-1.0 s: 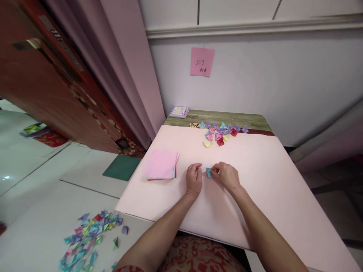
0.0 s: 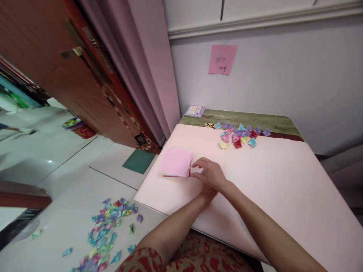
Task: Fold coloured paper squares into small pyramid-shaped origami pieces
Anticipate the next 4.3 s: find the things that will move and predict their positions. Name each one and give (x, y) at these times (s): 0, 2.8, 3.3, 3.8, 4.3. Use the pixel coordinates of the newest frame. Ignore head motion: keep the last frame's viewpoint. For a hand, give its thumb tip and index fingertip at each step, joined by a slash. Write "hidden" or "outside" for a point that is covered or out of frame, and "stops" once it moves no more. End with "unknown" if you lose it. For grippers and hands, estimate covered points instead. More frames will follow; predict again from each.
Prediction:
pink paper square: (176, 162) (228, 168) (230, 165) (232, 168) (226, 165)
left hand: (218, 171)/(220, 169) (223, 164)/(222, 159) (226, 168)/(224, 160) (223, 163)/(224, 165) (230, 165)/(228, 163)
right hand: (194, 174)/(193, 168) (242, 167)/(241, 161) (240, 169)/(242, 160) (248, 166)/(247, 166) (239, 168)/(237, 164)

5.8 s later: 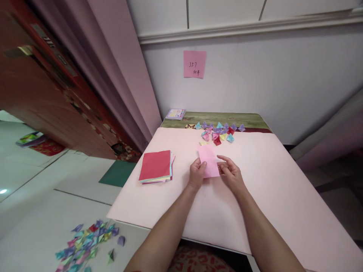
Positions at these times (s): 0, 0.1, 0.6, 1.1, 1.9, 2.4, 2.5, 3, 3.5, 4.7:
pink paper square: (209, 162) (210, 164) (219, 159) (217, 159) (214, 157) (214, 160) (216, 162) (212, 165) (211, 164) (210, 161)
left hand: (208, 163)/(208, 160) (208, 163)/(210, 163) (213, 168)/(215, 161) (213, 166)/(212, 165) (212, 166)/(209, 166) (213, 168)/(208, 168) (213, 168)/(209, 168) (207, 162)/(206, 161) (207, 161)/(205, 161) (213, 166)/(209, 165)
right hand: (221, 165)/(217, 157) (217, 170)/(213, 162) (225, 164)/(221, 161) (219, 167)/(220, 165) (215, 165)/(222, 155) (219, 162)/(223, 153) (220, 162)/(223, 154) (217, 167)/(215, 161) (215, 171)/(212, 167) (220, 164)/(216, 162)

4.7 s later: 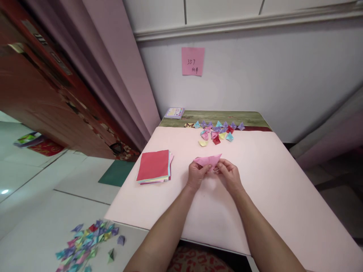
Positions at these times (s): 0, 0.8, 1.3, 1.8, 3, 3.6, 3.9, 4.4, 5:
right hand: (219, 164)/(215, 162) (222, 162)/(223, 163) (216, 167)/(218, 160) (215, 170)/(213, 167) (216, 166)/(218, 169) (217, 163)/(217, 164) (217, 165)/(220, 155) (219, 164)/(221, 156) (218, 166)/(220, 159)

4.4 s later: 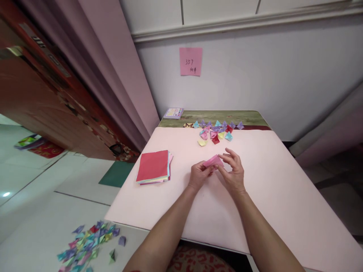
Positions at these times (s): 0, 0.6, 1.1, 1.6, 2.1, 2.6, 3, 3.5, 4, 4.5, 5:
left hand: (215, 167)/(213, 167) (216, 168)/(215, 170) (211, 163)/(211, 168) (212, 164)/(212, 170) (208, 162)/(209, 167) (212, 165)/(212, 164) (213, 166)/(207, 154) (212, 166)/(210, 164) (211, 164)/(210, 163) (214, 167)/(213, 166) (211, 165)/(209, 161)
right hand: (218, 164)/(220, 156) (217, 165)/(219, 158) (220, 164)/(215, 164) (216, 165)/(217, 158) (215, 166)/(210, 163) (213, 166)/(214, 159) (215, 165)/(215, 161) (213, 166)/(214, 164) (215, 165)/(215, 161) (216, 164)/(216, 165) (216, 164)/(214, 162)

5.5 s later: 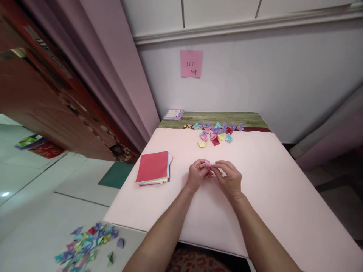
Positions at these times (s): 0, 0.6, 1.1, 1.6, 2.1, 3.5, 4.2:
left hand: (212, 167)/(209, 163) (214, 168)/(211, 166) (215, 168)/(212, 167) (214, 169)/(212, 167) (214, 169)/(213, 168) (211, 168)/(211, 165) (211, 169)/(215, 169)

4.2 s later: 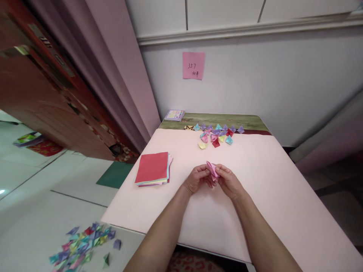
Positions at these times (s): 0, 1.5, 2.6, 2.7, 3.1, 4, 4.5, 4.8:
left hand: (211, 171)/(215, 171) (215, 172)/(210, 166) (212, 168)/(209, 170) stops
right hand: (216, 169)/(215, 172) (214, 169)/(216, 164) (214, 168)/(217, 165) (214, 168)/(217, 165) (215, 169)/(217, 164) (215, 172)/(209, 171) (215, 172)/(211, 172) (214, 169)/(214, 168)

